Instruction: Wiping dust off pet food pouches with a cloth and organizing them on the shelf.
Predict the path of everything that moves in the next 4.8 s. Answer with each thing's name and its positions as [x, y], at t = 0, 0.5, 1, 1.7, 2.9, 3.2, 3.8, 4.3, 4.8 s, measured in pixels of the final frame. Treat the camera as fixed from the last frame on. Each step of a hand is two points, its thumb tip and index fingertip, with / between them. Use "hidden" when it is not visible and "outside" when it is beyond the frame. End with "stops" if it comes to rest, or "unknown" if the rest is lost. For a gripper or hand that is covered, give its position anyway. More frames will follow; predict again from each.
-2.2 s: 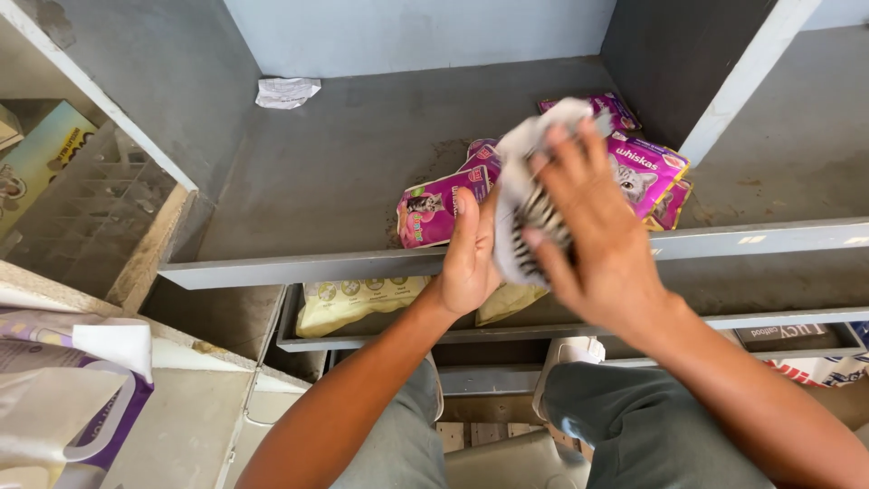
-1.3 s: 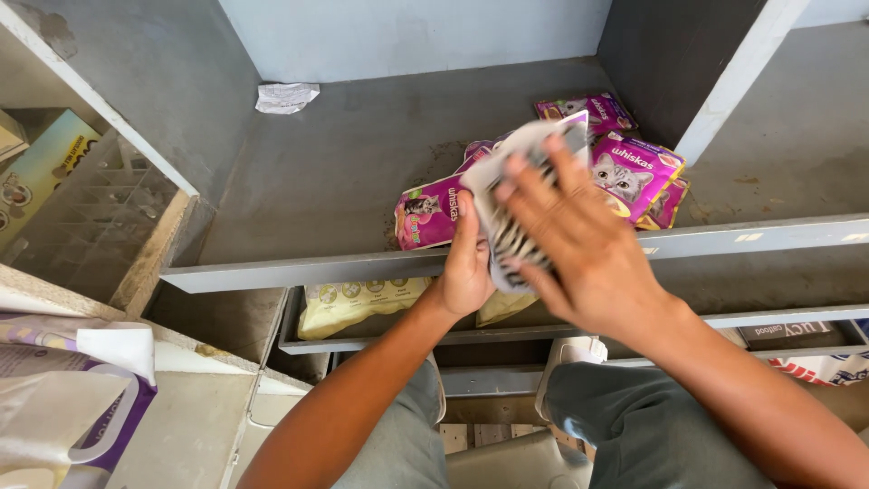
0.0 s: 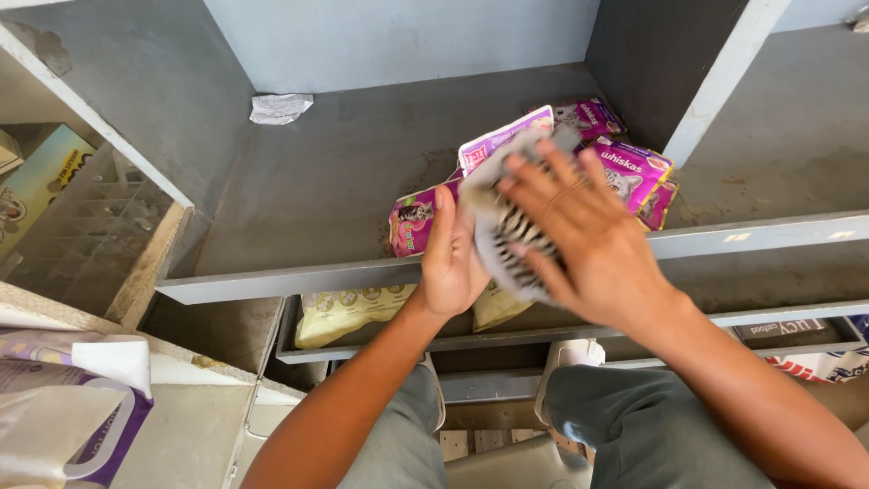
black-and-white striped cloth: [517, 220] [502, 236] [508, 215] [488, 247] [490, 243] [491, 252] [503, 230] [489, 270] [492, 259]
pink Whiskas cat food pouch: [512, 171] [530, 175] [505, 167] [482, 168] [468, 164] [464, 159] [449, 159] stops
left hand: [434, 192]/[508, 161] [445, 194]/[517, 181] [424, 187]/[500, 157] [440, 178]/[488, 173] [419, 171]/[487, 154] [414, 169]/[480, 161] [388, 165]/[464, 131] [383, 162]/[462, 125] [388, 167]/[466, 133]
right hand: [514, 252]/[506, 189] [502, 273]/[485, 205] [507, 258]/[498, 192] [493, 288]/[469, 228] [501, 283]/[475, 233] [499, 293]/[470, 238] [509, 277]/[485, 218] [507, 295]/[477, 238] [511, 291]/[482, 237]

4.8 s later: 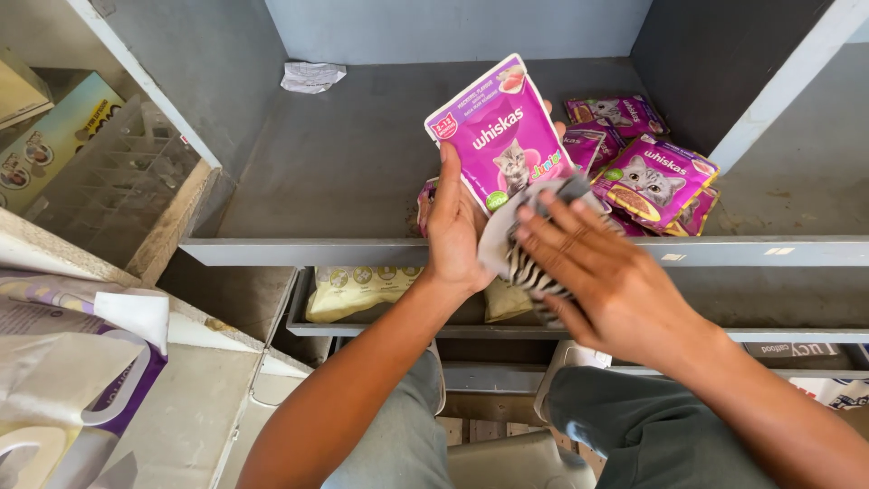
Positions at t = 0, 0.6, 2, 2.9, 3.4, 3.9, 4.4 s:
black-and-white striped cloth: [535, 250] [532, 232] [650, 212] [537, 223] [578, 209] [574, 223] [564, 243]
pink Whiskas cat food pouch: [504, 143] [537, 154] [574, 162] [560, 162] [570, 166] [580, 170] [582, 182]
left hand: [439, 144]/[522, 116] [448, 158]/[538, 157] [542, 167]/[517, 92] [474, 167]/[573, 151] [492, 176]/[587, 165] [489, 183]/[585, 167] [507, 188]/[588, 179]
right hand: [550, 285]/[528, 225] [555, 273]/[535, 210] [616, 203]/[624, 198] [516, 291]/[534, 195] [565, 231]/[588, 154] [567, 243]/[576, 173] [550, 279]/[557, 204]

